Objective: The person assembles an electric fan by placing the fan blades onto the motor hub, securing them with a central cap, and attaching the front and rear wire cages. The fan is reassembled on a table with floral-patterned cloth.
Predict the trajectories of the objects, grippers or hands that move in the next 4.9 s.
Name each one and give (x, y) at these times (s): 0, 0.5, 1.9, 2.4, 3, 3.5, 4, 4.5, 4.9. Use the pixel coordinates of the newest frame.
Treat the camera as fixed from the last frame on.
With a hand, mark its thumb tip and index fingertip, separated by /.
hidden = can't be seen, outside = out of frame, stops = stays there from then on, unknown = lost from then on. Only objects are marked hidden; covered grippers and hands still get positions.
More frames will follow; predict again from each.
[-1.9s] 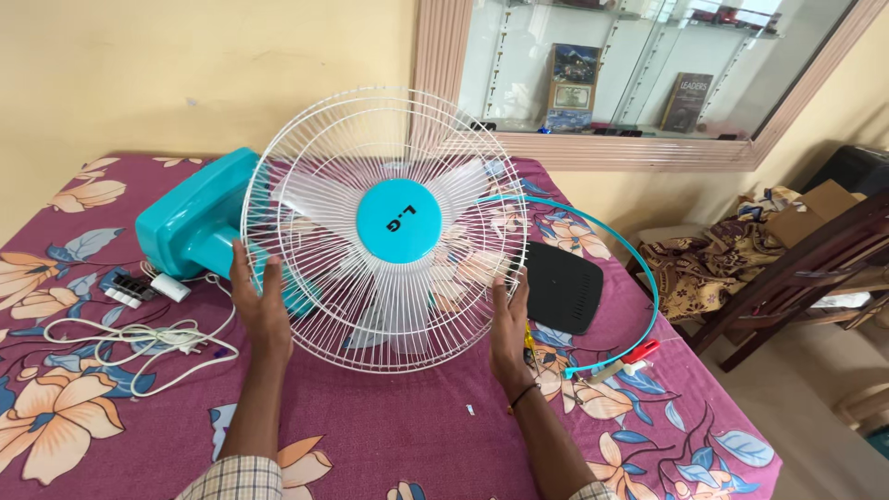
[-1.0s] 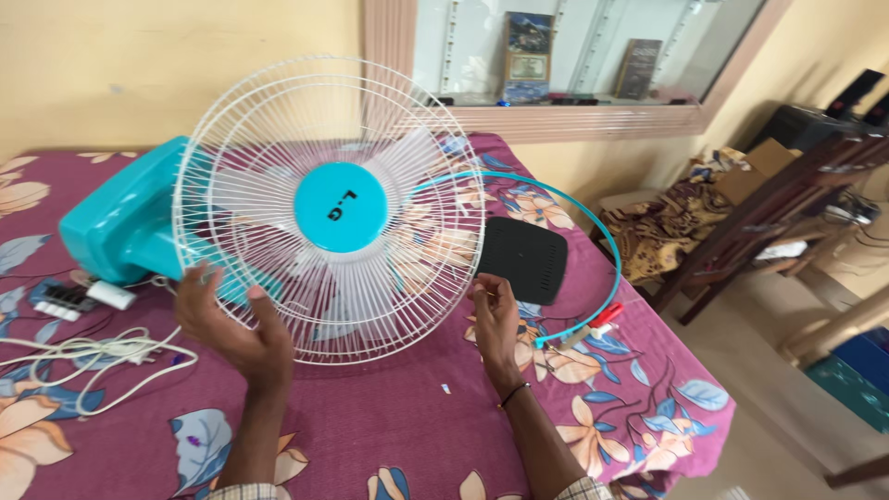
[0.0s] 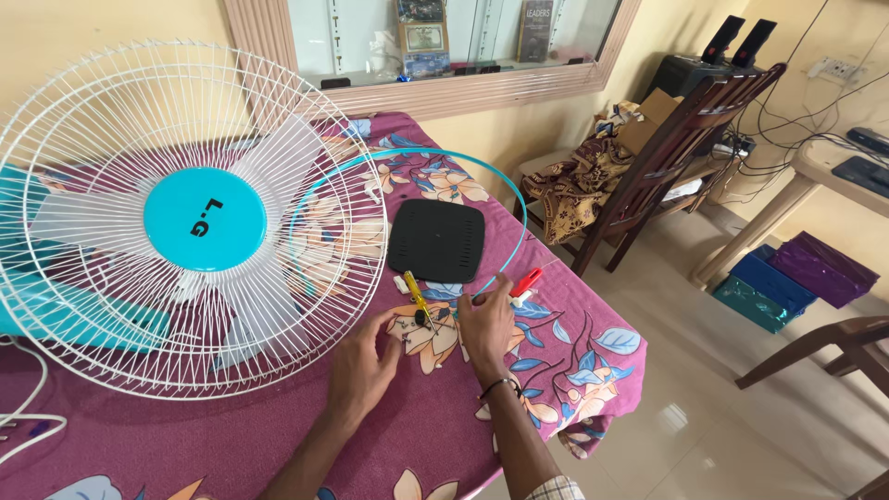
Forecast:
teal plastic fan rim ring: (469, 160) (465, 155) (477, 125) (527, 108) outside outside outside (101, 17) outside
left hand: (398, 335)/(391, 313) (414, 323)/(371, 292) (387, 304)/(387, 272) (414, 293)/(386, 268) (390, 267)/(386, 244) (140, 285)/(98, 250) outside (29, 348)/(29, 329) (49, 346)/(61, 332)
right hand: (466, 297)/(497, 277) (480, 287)/(484, 285) (493, 298)/(506, 286) (498, 301)/(520, 290) (507, 281)/(498, 280) (448, 273)/(451, 250) (407, 243)/(403, 227) (392, 232)/(385, 222) (386, 227)/(376, 231)

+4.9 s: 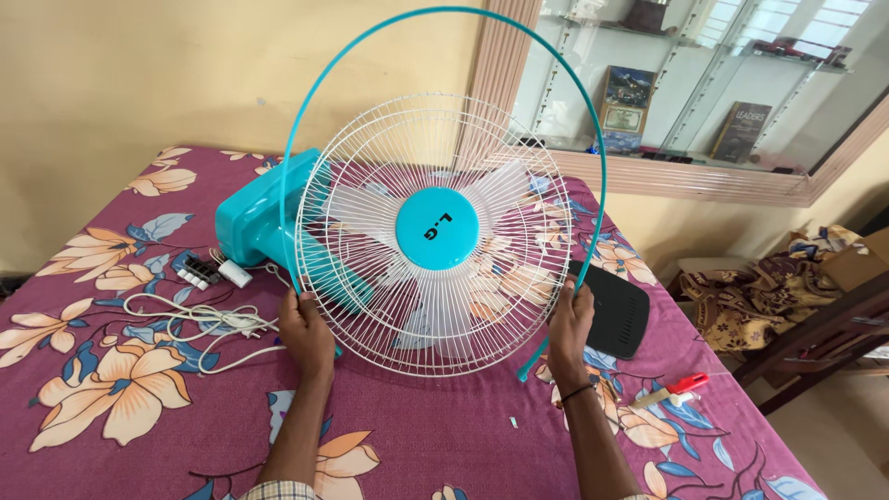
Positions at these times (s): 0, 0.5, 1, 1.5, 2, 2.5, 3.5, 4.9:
teal plastic fan rim ring: (447, 10) (448, 29) (456, 64) (439, 68) (444, 107) (444, 56) (447, 86) (434, 121)
left hand: (305, 294)/(312, 287) (313, 282)/(306, 267) (309, 293)/(314, 285) (309, 295)/(307, 281) (311, 298)/(310, 278) (309, 307)/(316, 291) (306, 309)/(316, 297) (305, 313)/(304, 306)
right hand: (572, 284)/(559, 285) (564, 296)/(561, 292) (563, 295)/(560, 293) (566, 298)/(562, 295) (574, 302)/(577, 282) (571, 307)/(568, 296) (568, 308)/(564, 293) (567, 309)/(573, 295)

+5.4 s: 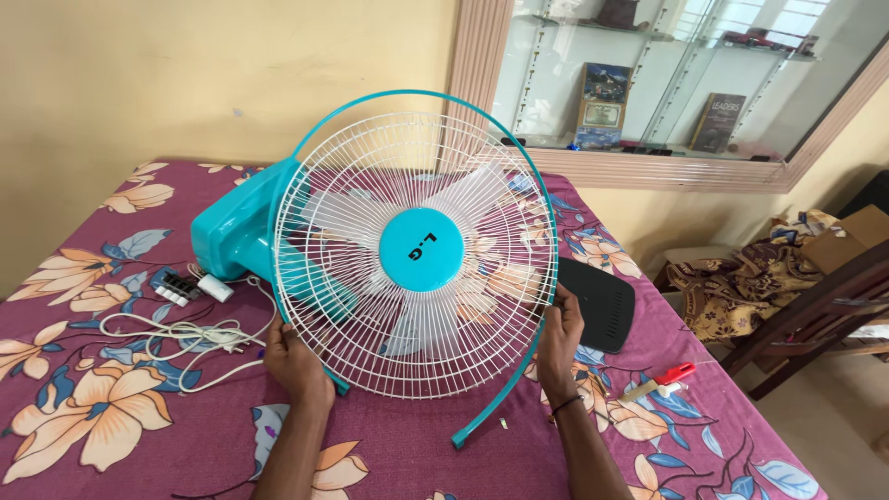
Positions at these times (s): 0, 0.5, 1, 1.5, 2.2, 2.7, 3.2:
white wire front fan grille with teal L.G badge: (421, 250) (426, 243) (421, 224) (427, 231) (427, 216) stops
left hand: (289, 325)/(289, 301) (292, 316)/(283, 293) (286, 303)/(280, 279) (289, 305)/(279, 281) (289, 291)/(278, 271) (288, 289)/(279, 270) (287, 291)/(290, 275)
right hand: (551, 310)/(550, 284) (553, 304)/(553, 271) (552, 286)/(553, 270) (554, 293)/(557, 270) (553, 285)/(554, 267) (553, 285)/(561, 264) (553, 286)/(553, 264)

